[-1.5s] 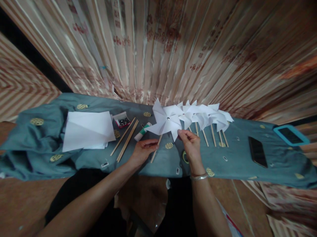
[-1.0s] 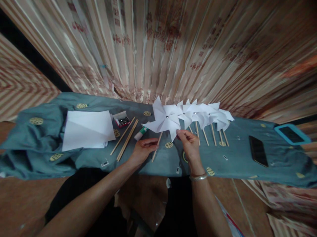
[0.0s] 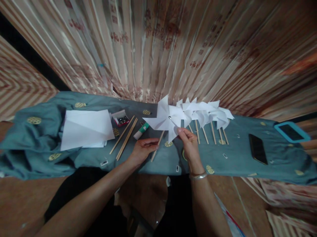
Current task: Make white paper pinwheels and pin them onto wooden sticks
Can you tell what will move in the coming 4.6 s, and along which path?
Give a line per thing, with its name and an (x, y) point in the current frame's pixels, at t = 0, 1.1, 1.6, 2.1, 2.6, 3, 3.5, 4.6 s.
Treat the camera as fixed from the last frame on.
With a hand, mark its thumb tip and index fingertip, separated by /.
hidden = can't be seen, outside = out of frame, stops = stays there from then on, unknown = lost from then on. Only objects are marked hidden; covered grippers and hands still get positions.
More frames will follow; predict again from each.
white paper pinwheel: (169, 118) (171, 119) (171, 119) (171, 119) (174, 122) (175, 123) (176, 124) (172, 133)
right hand: (178, 129)/(175, 130) (180, 128)/(178, 129) (177, 129)/(176, 134) (174, 131)/(170, 135) (194, 125)/(193, 124) (190, 124)/(188, 122) (184, 126)/(182, 126) (188, 125)/(188, 120)

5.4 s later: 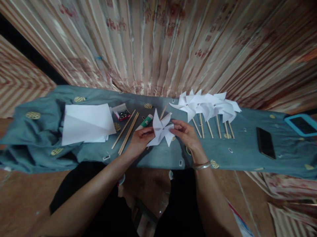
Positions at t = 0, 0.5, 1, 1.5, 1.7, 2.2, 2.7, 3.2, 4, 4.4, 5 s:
white paper pinwheel: (162, 129) (160, 134) (159, 134) (157, 137) (157, 137) (157, 139) (156, 139) (157, 136) (167, 138) (175, 142) (186, 149)
wooden stick: (156, 128) (155, 128) (156, 127) (157, 128) (157, 128) (158, 129) (157, 128) (155, 128) (165, 130) (170, 136) (175, 139)
left hand: (160, 134)/(159, 130) (161, 135)/(161, 131) (161, 134)/(162, 130) (160, 134)/(160, 128) (161, 134)/(162, 128) (163, 136)/(163, 133) (163, 136)/(161, 133) (162, 136)/(160, 131) (164, 141)/(163, 141) (165, 146)/(160, 153) (167, 148)/(165, 151)
right hand: (169, 130)/(171, 122) (169, 131)/(170, 127) (166, 132)/(167, 127) (164, 134)/(165, 129) (164, 134)/(165, 130) (161, 140)/(161, 136) (159, 140)/(159, 137) (158, 139)/(158, 135) (171, 142)/(172, 135) (183, 145)/(184, 143) (197, 153)/(192, 150)

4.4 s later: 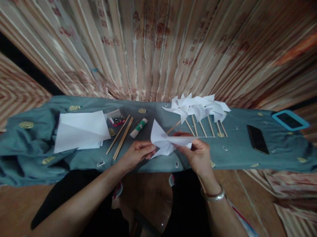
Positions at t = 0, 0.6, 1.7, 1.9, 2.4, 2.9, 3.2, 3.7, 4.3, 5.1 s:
white paper pinwheel: (167, 142) (177, 147) (167, 165) (166, 165) (161, 170) (159, 168) (158, 168) (156, 167) (157, 167) (155, 165)
wooden stick: (162, 136) (167, 139) (160, 146) (160, 152) (152, 169) (151, 176) (152, 177) (153, 179) stops
left hand: (158, 147)/(155, 155) (159, 148)/(159, 151) (152, 153)/(154, 154) (151, 161)/(153, 163) (151, 175)/(148, 191) (149, 180)/(150, 188) (148, 181)/(150, 192) (149, 184)/(151, 198) stops
right hand: (175, 144)/(175, 141) (188, 149)/(182, 146) (176, 164)/(170, 162) (174, 164)/(169, 162) (169, 168)/(165, 164) (167, 165)/(162, 163) (165, 165)/(159, 162) (165, 163)/(158, 160) (164, 162)/(158, 160) (164, 159)/(157, 158)

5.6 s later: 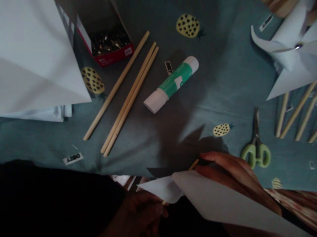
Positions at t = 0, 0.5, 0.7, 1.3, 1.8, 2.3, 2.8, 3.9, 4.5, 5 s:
white paper pinwheel: (193, 191) (193, 190) (193, 190) (192, 185) (187, 173) (189, 168) (190, 167) outside outside outside
wooden stick: (174, 189) (175, 189) (174, 189) (174, 189) (169, 198) (167, 214) (167, 223) (181, 208) (185, 213) (183, 212)
left hand: (165, 204)/(164, 210) (166, 205)/(166, 211) (165, 204)/(165, 209) (167, 205)/(166, 214) (169, 220)/(169, 217) outside/(171, 212) outside/(173, 217) (181, 235)/(180, 204) outside/(180, 215) (182, 236)/(173, 224)
right hand: (220, 190)/(198, 171) (211, 188)/(196, 171) (211, 188)/(196, 171) (207, 177)/(195, 167) (199, 171)/(192, 167) (195, 170)/(193, 166) (197, 171)/(199, 167) outside outside outside

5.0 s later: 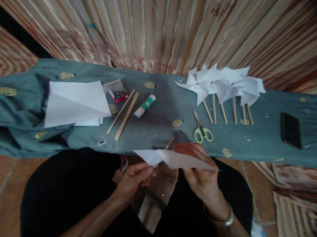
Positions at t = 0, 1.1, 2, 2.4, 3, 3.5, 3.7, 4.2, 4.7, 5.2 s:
white paper pinwheel: (171, 159) (167, 164) (168, 162) (168, 163) (168, 163) (168, 161) (167, 161) (168, 162) (168, 162) (164, 155)
wooden stick: (158, 163) (159, 168) (160, 168) (160, 169) (160, 168) (160, 169) (159, 168) stops
left hand: (156, 168)/(156, 176) (157, 175)/(152, 182) (157, 174)/(151, 182) (155, 175)/(152, 179) (156, 175)/(151, 182) (155, 175)/(152, 182) (155, 176)/(152, 181) (156, 174)/(153, 180) (156, 174)/(153, 179) (156, 172)/(156, 172)
right hand: (182, 158)/(174, 152) (176, 164)/(171, 155) (178, 161)/(172, 153) (179, 161)/(172, 153) (178, 162)/(172, 154) (177, 159)/(171, 153) (175, 159)/(170, 153) (180, 160)/(171, 153) (179, 161)/(171, 153) (175, 154)/(169, 152)

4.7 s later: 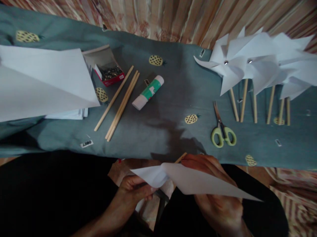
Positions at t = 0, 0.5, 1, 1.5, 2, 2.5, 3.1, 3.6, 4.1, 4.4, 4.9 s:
white paper pinwheel: (178, 178) (172, 165) (171, 161) (163, 171) (160, 160) (163, 156) (162, 156) (159, 154) (162, 155) (160, 154) (163, 157)
wooden stick: (164, 178) (162, 174) (158, 170) (153, 172) (155, 173) (157, 172) (160, 176) (162, 175) (160, 173) (160, 174) (154, 178)
left hand: (159, 186)/(155, 191) (159, 183)/(159, 180) (156, 178)/(156, 170) (157, 180)/(155, 173) (157, 177)/(162, 175) (154, 176)/(159, 180) (156, 179)/(162, 182) (156, 178)/(162, 183) (155, 177)/(159, 181) (155, 178)/(163, 182) (155, 177)/(160, 178)
right hand: (194, 177)/(183, 166) (187, 165)/(179, 163) (186, 162)/(181, 160) (184, 170)/(172, 162) (174, 153)/(163, 147) (175, 150)/(165, 144) (176, 150)/(167, 146) (181, 148)/(164, 143) (177, 149)/(165, 143) (174, 149)/(165, 143) (174, 149)/(164, 147)

